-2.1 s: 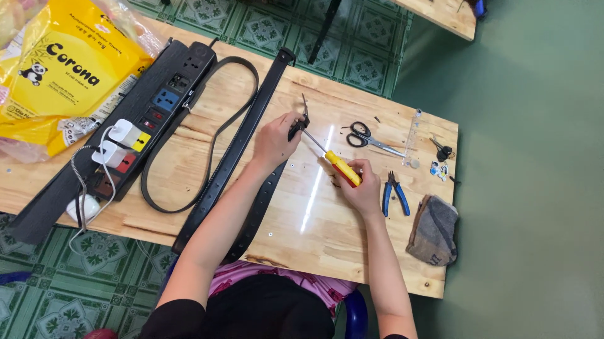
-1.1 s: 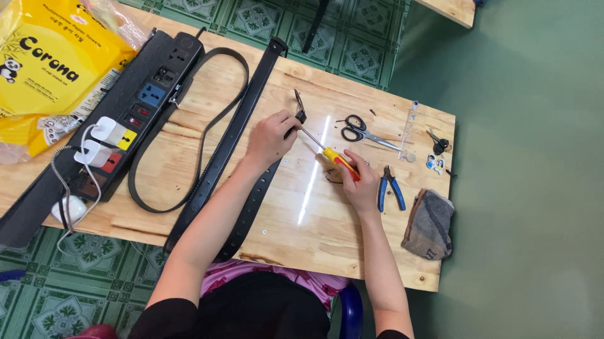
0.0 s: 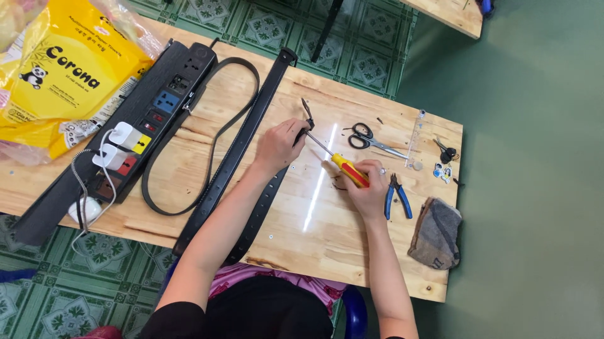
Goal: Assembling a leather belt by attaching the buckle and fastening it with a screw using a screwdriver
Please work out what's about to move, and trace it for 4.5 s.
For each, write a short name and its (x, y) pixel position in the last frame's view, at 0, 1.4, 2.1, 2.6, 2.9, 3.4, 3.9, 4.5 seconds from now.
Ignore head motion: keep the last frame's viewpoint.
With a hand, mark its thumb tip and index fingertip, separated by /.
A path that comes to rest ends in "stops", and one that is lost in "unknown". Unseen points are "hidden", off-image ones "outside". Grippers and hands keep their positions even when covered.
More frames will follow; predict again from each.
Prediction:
right hand: (341, 169)/(356, 167) (331, 175)/(348, 165) (338, 171)/(349, 164) stops

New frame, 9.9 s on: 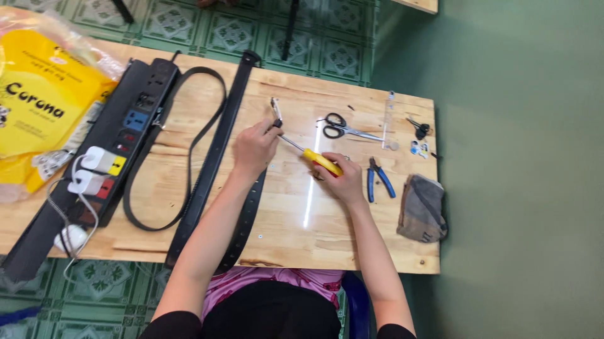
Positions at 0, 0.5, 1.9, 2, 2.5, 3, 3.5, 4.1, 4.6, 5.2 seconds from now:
left hand: (276, 133)/(280, 134) (275, 134)/(279, 135) (275, 133)/(278, 134) (279, 136)/(279, 134) (288, 144)/(280, 137) (274, 134)/(280, 133) stops
right hand: (316, 166)/(323, 155) (318, 165)/(324, 157) (311, 168)/(319, 160) (310, 167)/(319, 161) (312, 163)/(320, 152) (310, 167)/(320, 161) (309, 168)/(321, 156) (303, 172)/(319, 157) (314, 164)/(317, 156) (319, 162)/(323, 150)

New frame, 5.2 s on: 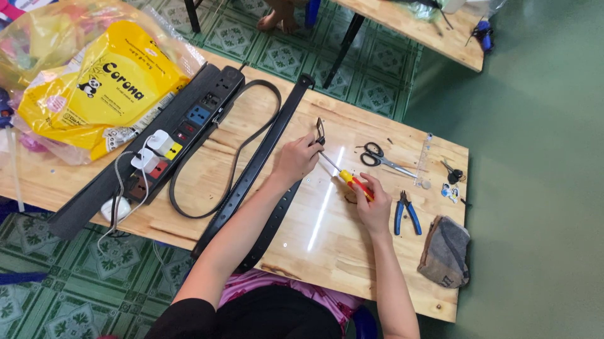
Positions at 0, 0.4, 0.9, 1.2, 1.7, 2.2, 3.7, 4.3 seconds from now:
yellow and red screwdriver: (347, 177) (348, 177) (347, 179) (349, 176) (348, 180) (363, 173) stops
black leather belt with buckle: (278, 216) (279, 215) (279, 214) (279, 212) (279, 210) (289, 200) stops
left hand: (317, 151)/(320, 152) (316, 150)/(319, 151) (317, 149)/(322, 149) (316, 149)/(322, 147) (320, 147)/(325, 144) (323, 137)/(320, 133) (314, 133)/(317, 131) (332, 140)/(336, 134)
right hand: (355, 185)/(361, 174) (352, 187)/(357, 179) (342, 193)/(358, 178) (353, 186)/(363, 177) (345, 188)/(356, 177) (360, 180)/(372, 181) (338, 193)/(342, 189) (321, 168)/(320, 162)

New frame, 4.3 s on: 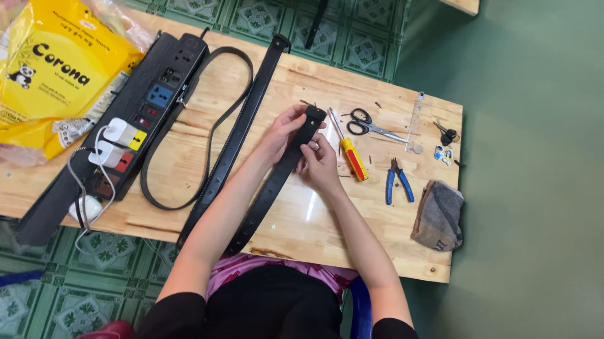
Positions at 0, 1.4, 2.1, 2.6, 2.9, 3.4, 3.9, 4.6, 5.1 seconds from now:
black leather belt with buckle: (274, 185) (267, 192) (276, 187) (286, 182) (240, 160) (192, 139) (190, 132) (185, 146) (185, 146)
black leather belt with buckle: (237, 139) (237, 139) (237, 139) (237, 139) (237, 139) (237, 139) (223, 146) (234, 159) (254, 177)
left hand: (309, 116)/(313, 108) (315, 134)/(313, 135) (309, 122)/(311, 126) (274, 229)/(273, 220) (188, 254)/(179, 239) (140, 223)/(153, 190) (156, 217)/(163, 196) (194, 232)/(183, 216) (213, 262)/(206, 234)
right hand: (303, 146)/(300, 139) (318, 139)/(322, 139) (312, 143)/(320, 142) (323, 135)/(321, 128) (292, 82)/(293, 83) (232, 40)/(238, 46) (248, 66)/(245, 65) (260, 85)/(265, 73) (285, 92)/(288, 67)

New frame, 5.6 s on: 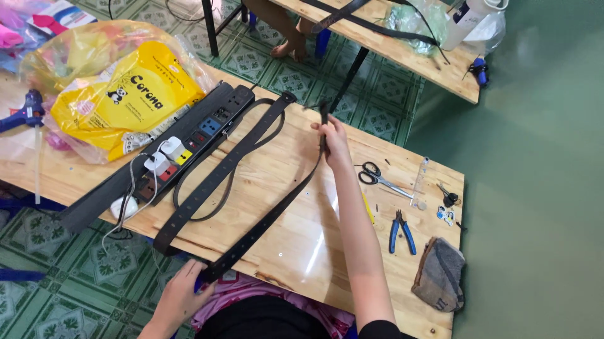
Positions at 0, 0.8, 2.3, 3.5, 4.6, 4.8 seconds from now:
yellow and red screwdriver: (367, 202) (367, 202) (367, 202) (358, 192) (340, 196) (340, 197)
black leather belt with buckle: (274, 213) (307, 210) (287, 249) (285, 223) (282, 214) (282, 215)
left hand: (214, 284)/(209, 271) (261, 242)/(255, 231) (222, 292)/(225, 288) (330, 169)/(330, 164) (320, 154)/(324, 147) (320, 155)/(325, 150)
right hand: (320, 133)/(323, 115) (329, 156)/(332, 149) (317, 207)/(316, 211) (352, 193)/(359, 191) (341, 198)/(345, 188) (346, 198)/(346, 190)

